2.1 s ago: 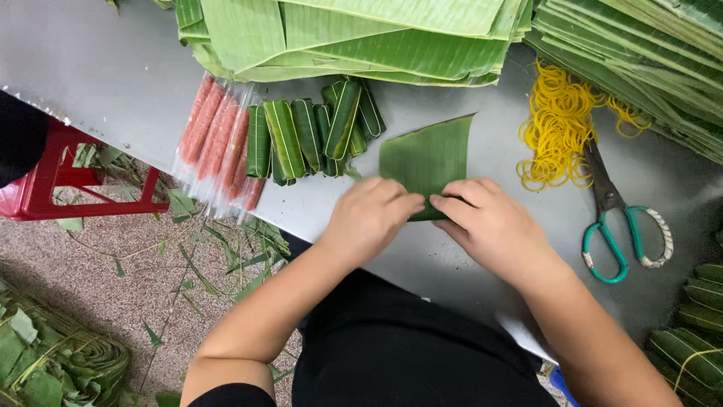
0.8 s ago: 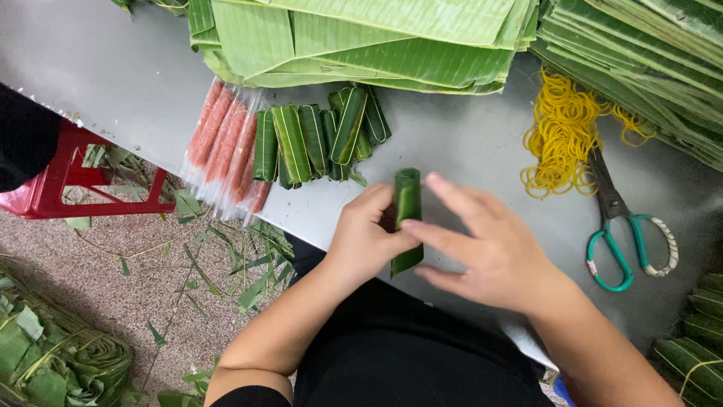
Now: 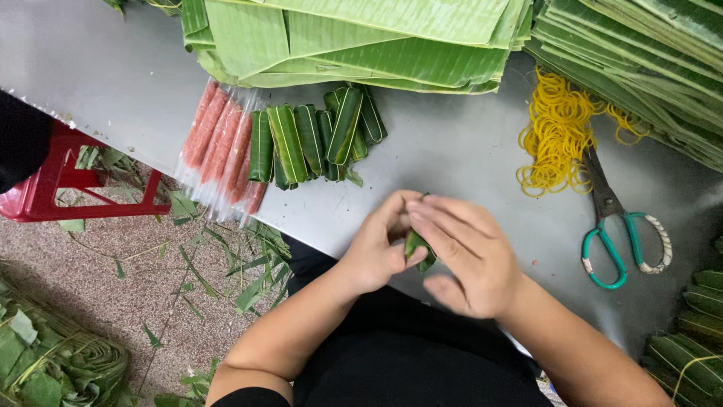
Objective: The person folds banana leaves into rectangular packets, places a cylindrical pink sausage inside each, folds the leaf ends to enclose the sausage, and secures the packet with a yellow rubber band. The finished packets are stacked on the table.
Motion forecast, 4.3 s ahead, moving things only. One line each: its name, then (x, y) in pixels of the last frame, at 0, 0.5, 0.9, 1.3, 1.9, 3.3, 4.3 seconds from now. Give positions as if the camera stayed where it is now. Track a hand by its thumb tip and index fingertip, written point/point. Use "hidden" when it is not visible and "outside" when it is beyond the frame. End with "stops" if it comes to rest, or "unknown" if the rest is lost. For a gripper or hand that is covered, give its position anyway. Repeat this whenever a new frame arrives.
rolled banana leaf packet: (418, 245) (419, 244) (438, 224) (462, 235) (449, 231) (362, 167) (413, 279)
yellow rubber band: hidden hidden hidden hidden hidden (410, 218) (436, 280)
left hand: (433, 256)/(430, 207) (400, 238)/(449, 250) (434, 275)/(437, 188) (444, 266)/(464, 186) (448, 275)/(443, 180) (393, 216)/(381, 144) (407, 334)/(433, 221)
right hand: (422, 266)/(418, 219) (420, 253)/(417, 229) (461, 207)/(449, 185) (477, 194)/(466, 196) (592, 138)/(597, 133) (461, 300)/(444, 284) (448, 233)/(426, 236)

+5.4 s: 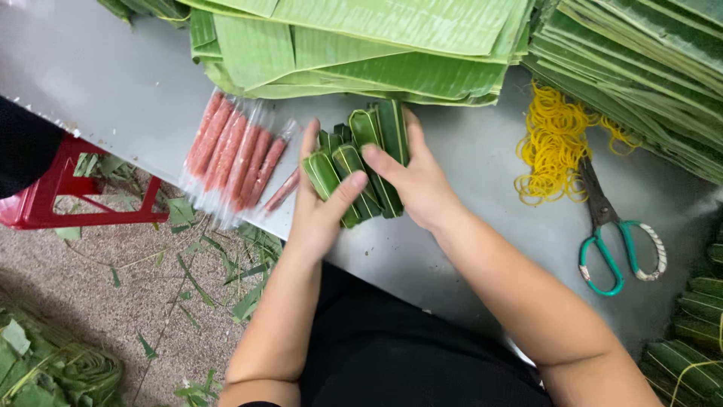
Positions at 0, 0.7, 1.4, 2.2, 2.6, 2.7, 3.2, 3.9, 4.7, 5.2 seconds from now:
bunch of banana leaf packets: (357, 167) (436, 216) (430, 235) (311, 286) (318, 280) (317, 282) (317, 291) (319, 275) (320, 256) (319, 280)
yellow rubber band: hidden hidden hidden hidden (530, 190) (528, 188) (262, 251) hidden hidden (278, 272)
left hand: (358, 176)/(312, 124) (431, 310)/(375, 171) (414, 278)/(414, 185) (348, 301)/(268, 273) (350, 300)/(271, 259) (350, 301)/(269, 259) (348, 300)/(270, 251) (334, 286)/(284, 246) (329, 284)/(280, 242) (351, 291)/(280, 256)
right hand: (367, 153)/(386, 101) (419, 281)/(478, 164) (429, 275)/(444, 185) (370, 258)/(344, 221) (536, 182)/(540, 178) (528, 178)/(537, 176) (274, 255)/(275, 244) (278, 267)/(284, 249) (281, 330)/(292, 321) (303, 252)/(297, 246)

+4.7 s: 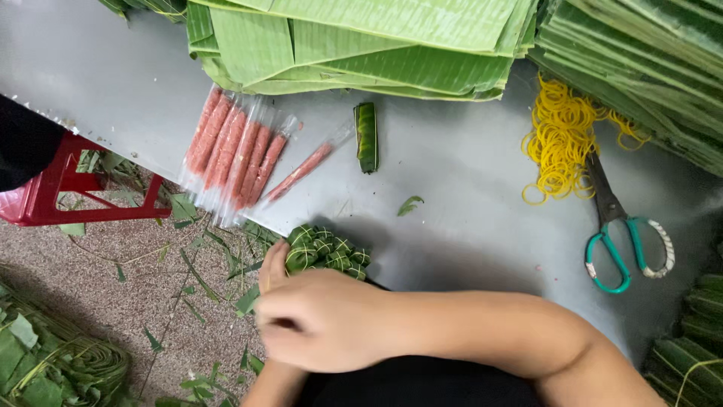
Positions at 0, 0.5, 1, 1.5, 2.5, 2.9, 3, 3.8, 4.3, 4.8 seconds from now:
bunch of banana leaf packets: (324, 257) (323, 281) (315, 278) (406, 202) (413, 203) (414, 201) (414, 202) (412, 199) (394, 222) (437, 209)
yellow rubber band: hidden (285, 272) (352, 312) hidden hidden hidden hidden hidden (432, 225) hidden
dark green leaf packet: hidden hidden (357, 280) (364, 133) stops
left hand: (333, 284)/(283, 242) (356, 290)/(283, 256) (354, 298)/(277, 266) (416, 251)/(364, 180) (419, 257)/(433, 229) (415, 262)/(429, 236) (415, 260)/(435, 227) (442, 251)/(422, 233) (401, 253)/(389, 209) (395, 252)/(374, 200)
right hand: (286, 333)/(297, 323) (307, 252)/(300, 246) (365, 268)/(341, 256) (450, 205)/(428, 181) (441, 212)/(471, 223) (443, 213)/(462, 219) (442, 214)/(461, 219) (443, 223)/(459, 223) (442, 248)/(435, 222) (459, 239)/(465, 170)

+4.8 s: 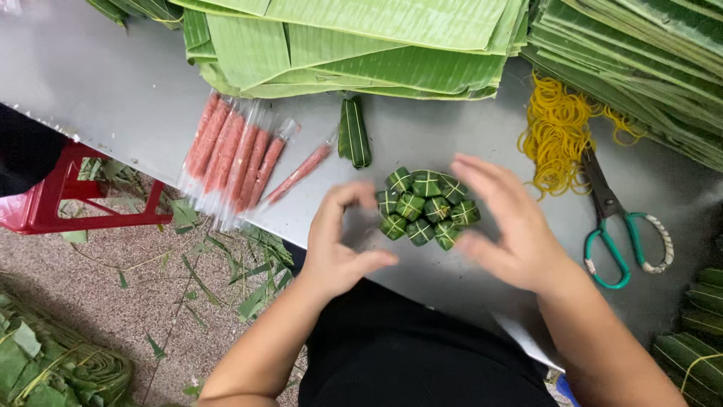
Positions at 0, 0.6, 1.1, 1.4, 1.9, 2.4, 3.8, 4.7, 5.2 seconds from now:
bunch of banana leaf packets: (427, 208) (416, 238) (89, 80) (106, 43) (95, 42) stops
yellow rubber band: hidden hidden (134, 73) (146, 41) (129, 53) stops
yellow-streaked leaf packet: (345, 135) (345, 135) (345, 135) (345, 135) (345, 135) (325, 121) hidden hidden hidden
dark green leaf packet: (357, 133) (357, 133) (357, 133) (357, 133) (357, 133) (338, 123) hidden hidden hidden
dark green banana leaf sheet: hidden hidden hidden hidden hidden hidden (440, 119) (268, 145) (399, 163)
left hand: (388, 252)/(367, 201) (413, 267)/(390, 196) (137, 111)/(39, 99) (144, 78)/(56, 43) (247, 161)/(239, 148) (391, 206)/(377, 165) (320, 216)/(341, 195) (290, 167)/(294, 151) (374, 199)/(378, 179)
right hand: (450, 237)/(453, 169) (432, 300)/(437, 197) (467, 223)/(477, 178) (477, 215)/(477, 182) (661, 91)/(664, 64) outside (468, 209)/(455, 181) (491, 253)/(482, 256) (469, 201)/(448, 210)

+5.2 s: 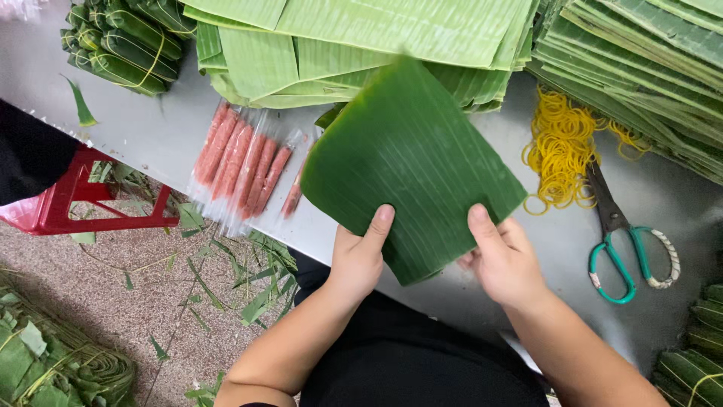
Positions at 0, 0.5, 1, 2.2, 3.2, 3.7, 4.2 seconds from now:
dark green leaf packet: hidden (341, 123) (341, 123) (341, 123) (341, 123) (329, 129) (327, 160)
dark green banana leaf sheet: (409, 172) (243, 165) (415, 141) (411, 176) (428, 198) (462, 206) (462, 206)
narrow banana leaf strip: hidden (601, 168) (452, 224) (352, 226) (321, 216) (271, 187) (310, 218)
left hand: (383, 206)/(387, 187) (274, 184)/(265, 161) (395, 208)/(359, 152) (325, 195)/(354, 174) (298, 199)/(320, 185) (253, 180)/(272, 160) (314, 217)/(325, 182)
right hand: (478, 212)/(455, 220) (556, 205)/(538, 195) (464, 243)/(452, 245) (426, 259)/(402, 224) (381, 246)/(365, 198) (360, 154)/(326, 125) (373, 116)/(355, 89)

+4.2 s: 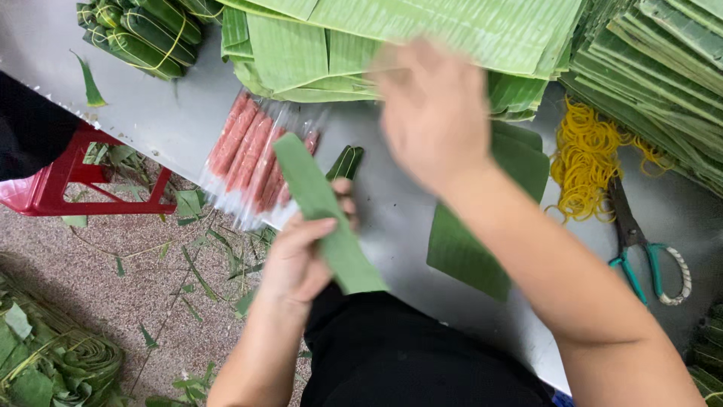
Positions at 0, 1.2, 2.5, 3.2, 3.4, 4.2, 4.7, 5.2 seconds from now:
narrow banana leaf strip: (324, 215) (335, 175) (397, 246) (375, 205) (375, 204) (413, 262) (430, 275) hidden
pale yellow-edged banana leaf piece: hidden (375, 107) (452, 189) (371, 146) (354, 152) (420, 205) (472, 199) (499, 208)
large pale banana leaf sheet: (429, 27) (493, 57) (454, 41) stops
left hand: (329, 214)/(340, 178) (316, 145)/(317, 121) (399, 236)/(395, 203) (366, 169)/(367, 152) (381, 184)/(381, 171) (412, 211)/(413, 192) (409, 226)/(425, 228) (472, 244)/(459, 190)
right hand: (396, 113)/(380, 85) (454, 148)/(434, 126) (485, 207)/(469, 185) (573, 240)/(563, 260) (542, 244)/(529, 243) (438, 246)/(442, 219) (459, 216)/(500, 157) (507, 224)/(495, 193)

